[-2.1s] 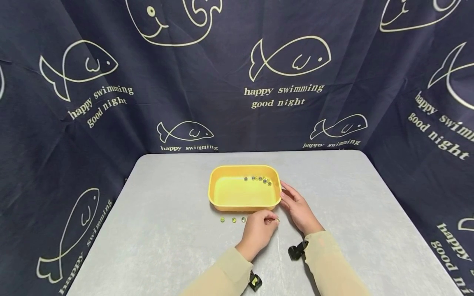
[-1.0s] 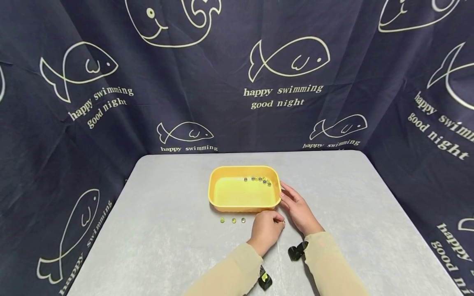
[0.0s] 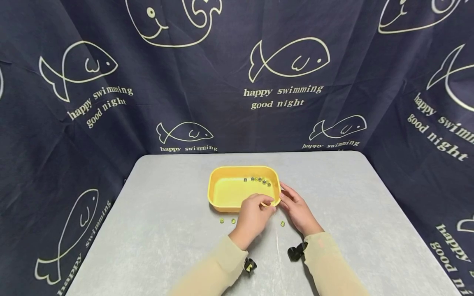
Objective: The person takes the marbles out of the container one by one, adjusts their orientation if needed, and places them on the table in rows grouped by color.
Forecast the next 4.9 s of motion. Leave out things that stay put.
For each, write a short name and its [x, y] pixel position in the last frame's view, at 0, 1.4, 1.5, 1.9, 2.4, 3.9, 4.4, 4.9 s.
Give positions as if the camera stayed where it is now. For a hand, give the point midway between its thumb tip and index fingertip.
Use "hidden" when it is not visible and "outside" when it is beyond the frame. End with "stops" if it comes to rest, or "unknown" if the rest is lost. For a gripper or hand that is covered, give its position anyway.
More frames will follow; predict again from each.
yellow glass marble: [256, 179] [256, 179] [256, 179] hidden hidden [266, 194] [269, 213] [273, 222]
left hand: [279, 205] [261, 179] [261, 179] [260, 181] [258, 183] [271, 196] [275, 214] [278, 222]

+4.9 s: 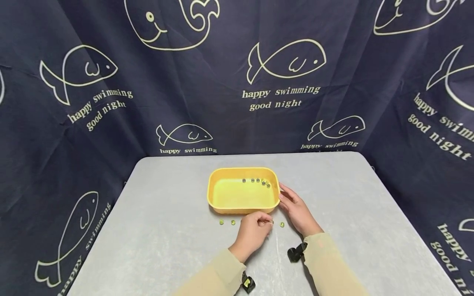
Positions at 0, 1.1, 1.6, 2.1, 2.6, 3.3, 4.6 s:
left hand: [277, 223] [276, 223] [276, 223] [276, 223] [276, 223] [277, 221] [272, 177]

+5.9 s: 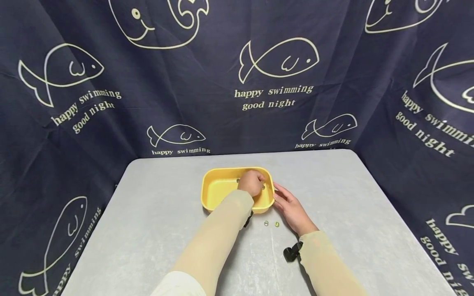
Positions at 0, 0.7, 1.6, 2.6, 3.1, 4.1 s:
yellow glass marble: hidden hidden [264, 180] [255, 201] [258, 215] [258, 223]
left hand: [267, 183] [269, 186] [268, 180] [260, 201] [263, 216] [263, 224]

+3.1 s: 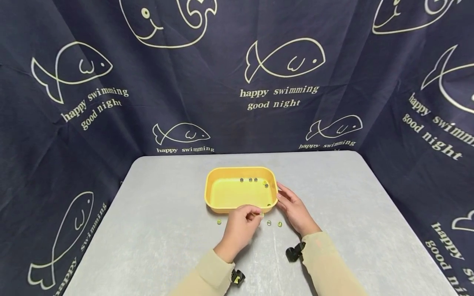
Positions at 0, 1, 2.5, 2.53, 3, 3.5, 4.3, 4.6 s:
left hand: [266, 215] [267, 223] [270, 218] [270, 217] [258, 184] [267, 177] [269, 183] [269, 183]

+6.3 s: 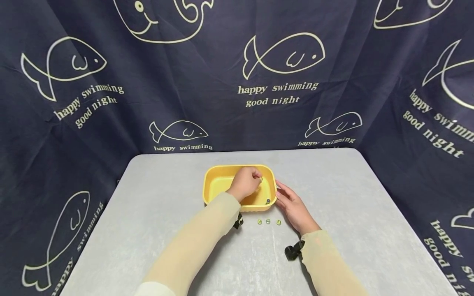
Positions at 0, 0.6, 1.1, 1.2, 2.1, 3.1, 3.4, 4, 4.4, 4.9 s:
yellow glass marble: [261, 179] [249, 190] [240, 209] [241, 212] [250, 221] stops
left hand: [266, 180] [253, 190] [245, 210] [245, 213] [255, 221] [253, 222] [253, 222] [256, 213] [251, 186] [247, 175]

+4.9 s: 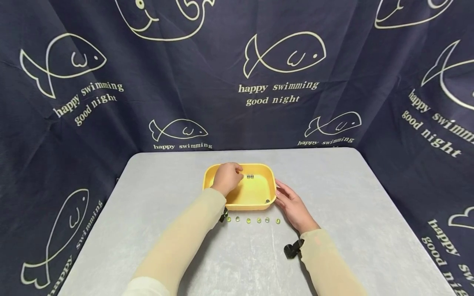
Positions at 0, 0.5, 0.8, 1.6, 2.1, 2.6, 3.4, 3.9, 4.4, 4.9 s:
dark blue glass marble: hidden hidden hidden hidden [248, 177] [254, 182] [265, 212] [282, 228] [283, 233] [280, 232]
left hand: [247, 174] [247, 175] [247, 177] [250, 181] [251, 180] [258, 184] [271, 215] [287, 229] [288, 235] [286, 235]

